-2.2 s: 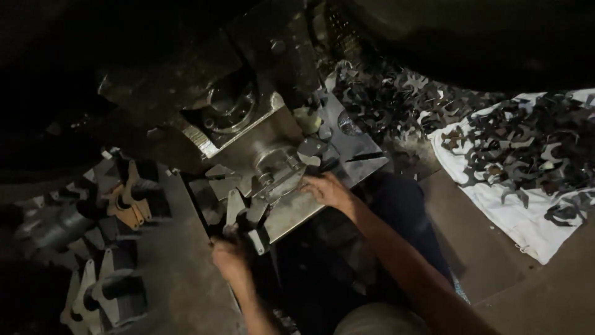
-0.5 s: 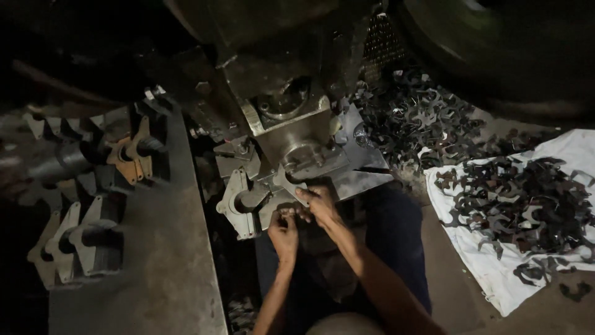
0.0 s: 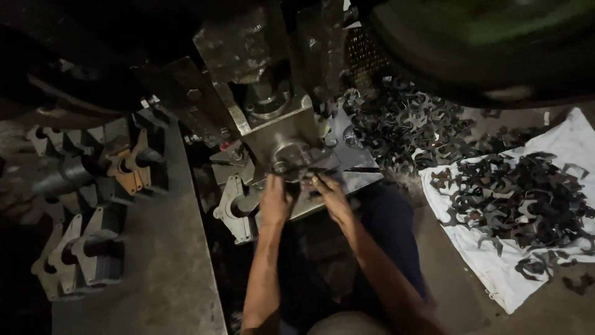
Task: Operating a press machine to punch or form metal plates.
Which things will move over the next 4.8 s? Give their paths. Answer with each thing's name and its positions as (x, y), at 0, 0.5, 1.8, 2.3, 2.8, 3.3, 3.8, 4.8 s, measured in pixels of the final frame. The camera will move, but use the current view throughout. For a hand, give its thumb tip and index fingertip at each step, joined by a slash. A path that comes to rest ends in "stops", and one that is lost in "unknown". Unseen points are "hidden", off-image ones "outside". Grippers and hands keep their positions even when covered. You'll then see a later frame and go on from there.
grey notched metal plate: (229, 210) (229, 210) (286, 193) (286, 195) (294, 179) (296, 177) (296, 177) (323, 163)
grey notched metal plate: hidden hidden (230, 212) (230, 212) (230, 212) (230, 212) (242, 206) (276, 205)
left hand: (283, 187)/(281, 178) (284, 208)/(285, 203) (278, 189)/(279, 199) (279, 192)/(277, 199) (288, 189)/(281, 178) (283, 199)/(282, 193) (233, 211)/(219, 208) (267, 206)/(268, 211)
right hand: (313, 180)/(305, 178) (301, 191)/(298, 188) (348, 176)/(347, 169) (296, 193)/(293, 200) (316, 180)/(306, 183) (308, 195)/(303, 191) (320, 192)/(314, 184) (333, 164)/(327, 161)

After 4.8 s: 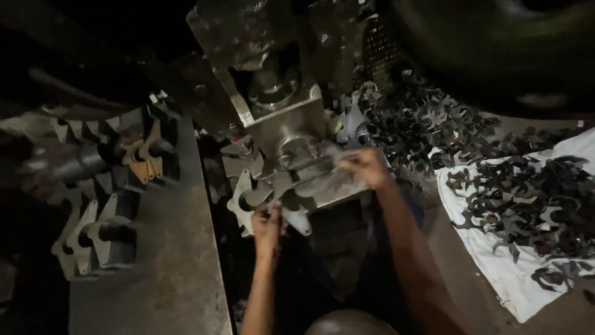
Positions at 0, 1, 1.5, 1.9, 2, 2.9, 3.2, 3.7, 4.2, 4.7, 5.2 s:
grey notched metal plate: (284, 203) (298, 179) (314, 164) (314, 164) (314, 164) (337, 176) hidden hidden hidden hidden hidden
grey notched metal plate: (239, 202) (239, 202) (239, 202) (239, 202) (239, 202) (277, 204) (300, 190) (296, 187) (308, 178) stops
left hand: (275, 203)/(277, 209) (293, 207)/(283, 198) (286, 182)/(286, 182) (277, 207)/(277, 200) (254, 207)/(245, 204) (267, 209)/(263, 211) (292, 183)/(291, 192) (292, 197)/(292, 203) (298, 191)/(291, 180) (288, 203)/(289, 198) (240, 211)/(225, 223)
right hand: (343, 164)/(338, 161) (315, 182)/(305, 195) (325, 185)/(318, 184) (321, 190)/(315, 181) (323, 192)/(315, 184) (339, 172)/(336, 164) (345, 179)/(331, 181) (306, 188)/(304, 193) (327, 177)/(316, 177) (323, 190)/(318, 186) (322, 184)/(322, 169)

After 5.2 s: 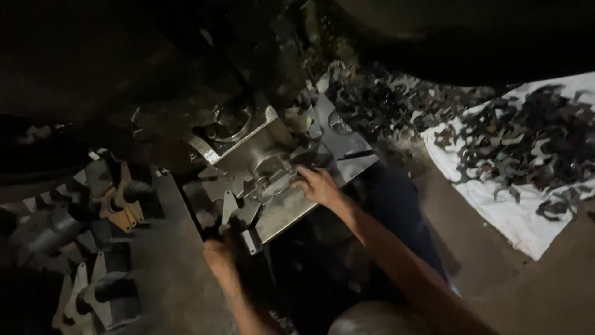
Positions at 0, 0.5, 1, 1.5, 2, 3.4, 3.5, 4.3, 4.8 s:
grey notched metal plate: (284, 177) (293, 164) hidden hidden hidden hidden hidden hidden hidden
grey notched metal plate: (231, 221) (223, 215) (276, 192) (270, 190) (282, 184) (281, 177) (281, 177) hidden hidden
rusty notched metal plate: hidden hidden (227, 223) (227, 223) (227, 223) (230, 217) (231, 221) (274, 193) (277, 186)
left hand: (226, 225)/(214, 240) (225, 220)/(219, 222) (267, 183)/(271, 200) (278, 206)/(281, 210) (278, 209)/(266, 202) (227, 224)/(213, 238) (226, 224)/(220, 238) (268, 194)/(274, 206) (265, 185)/(271, 197)
right hand: (299, 180)/(296, 165) (317, 164)/(311, 161) (290, 193)/(286, 202) (287, 192)/(288, 204) (304, 177)/(294, 192) (301, 185)/(295, 179) (301, 184)/(295, 175) (338, 136)/(329, 131) (285, 188)/(282, 191)

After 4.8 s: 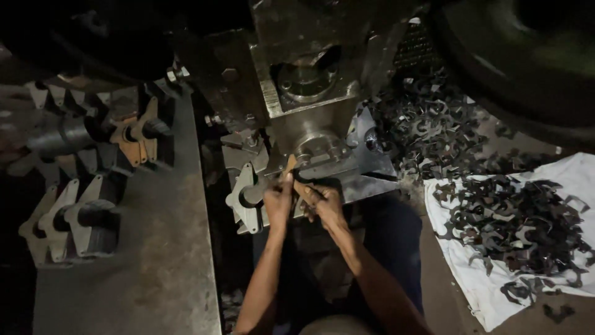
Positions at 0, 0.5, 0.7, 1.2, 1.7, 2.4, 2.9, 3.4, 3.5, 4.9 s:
rusty notched metal plate: (297, 184) (304, 174) (313, 172) (314, 174) (314, 174) hidden hidden hidden hidden hidden
grey notched metal plate: (239, 198) (239, 198) (239, 198) (239, 198) (245, 201) (297, 202) (301, 190) (310, 188) (313, 185) (318, 175)
left hand: (289, 179)/(290, 193) (303, 198)/(290, 184) (294, 184)/(295, 177) (302, 209)/(302, 203) (248, 206)/(236, 216) (288, 201)/(287, 214) (291, 186)/(292, 198) (304, 206)/(294, 193) (308, 197)/(299, 182) (315, 229)/(318, 224)
right hand: (307, 189)/(301, 190) (335, 182)/(317, 192) (333, 180)/(321, 176) (327, 195)/(321, 184) (328, 187)/(327, 174) (375, 163)/(357, 162) (309, 198)/(303, 204) (335, 190)/(318, 199) (332, 191)/(321, 191) (326, 194)/(319, 187)

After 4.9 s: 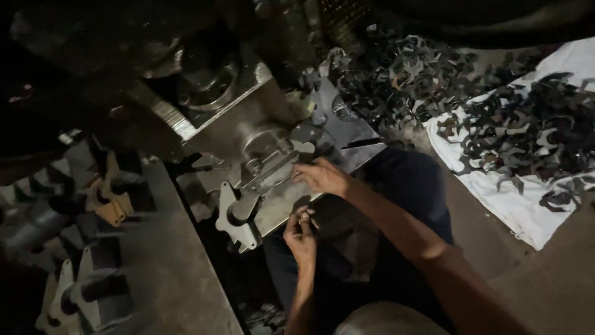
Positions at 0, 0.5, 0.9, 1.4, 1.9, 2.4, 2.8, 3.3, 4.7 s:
grey notched metal plate: (229, 218) (229, 218) (225, 210) (228, 212) (277, 185) (272, 180) (280, 169) (277, 162) hidden
grey notched metal plate: hidden hidden hidden hidden (214, 217) (214, 217) (214, 217) (214, 217) (265, 192)
left hand: (305, 213)/(307, 207) (292, 215)/(293, 209) (217, 225)/(218, 228) (230, 217)/(229, 227) (265, 182)/(273, 192) (270, 194)/(271, 197) (272, 188)/(259, 179) (275, 186)/(277, 180) (253, 192)/(255, 206)
right hand: (303, 176)/(293, 173) (300, 174)/(290, 169) (297, 167)/(296, 146) (349, 122)/(325, 132) (284, 182)/(284, 194) (280, 175)/(283, 188) (302, 152)/(288, 170) (296, 181)/(289, 176) (348, 116)/(323, 128)

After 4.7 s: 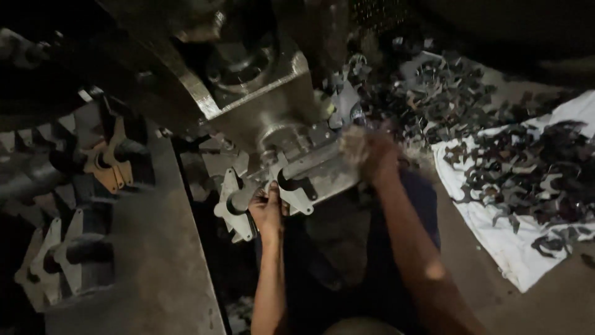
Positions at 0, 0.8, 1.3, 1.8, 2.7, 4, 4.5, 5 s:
grey notched metal plate: (286, 186) (284, 179) (297, 152) (297, 152) (323, 153) hidden hidden hidden
grey notched metal plate: (228, 207) (228, 207) (228, 207) (228, 207) (260, 200) (288, 154) (297, 152) (297, 152)
thin metal rod: hidden hidden (277, 168) hidden hidden hidden (268, 182) hidden
left hand: (272, 184)/(271, 198) (289, 212)/(285, 210) (270, 170)/(271, 166) (285, 206)/(284, 200) (251, 203)/(249, 205) (284, 174)/(271, 159) (274, 180)/(273, 176) (296, 195)/(297, 191)
right hand: (379, 123)/(351, 132) (295, 168)/(288, 179) (317, 156)/(302, 155) (315, 175)/(305, 174) (334, 147)/(331, 140) (309, 157)/(300, 160) (309, 192)/(302, 190) (317, 172)/(309, 158)

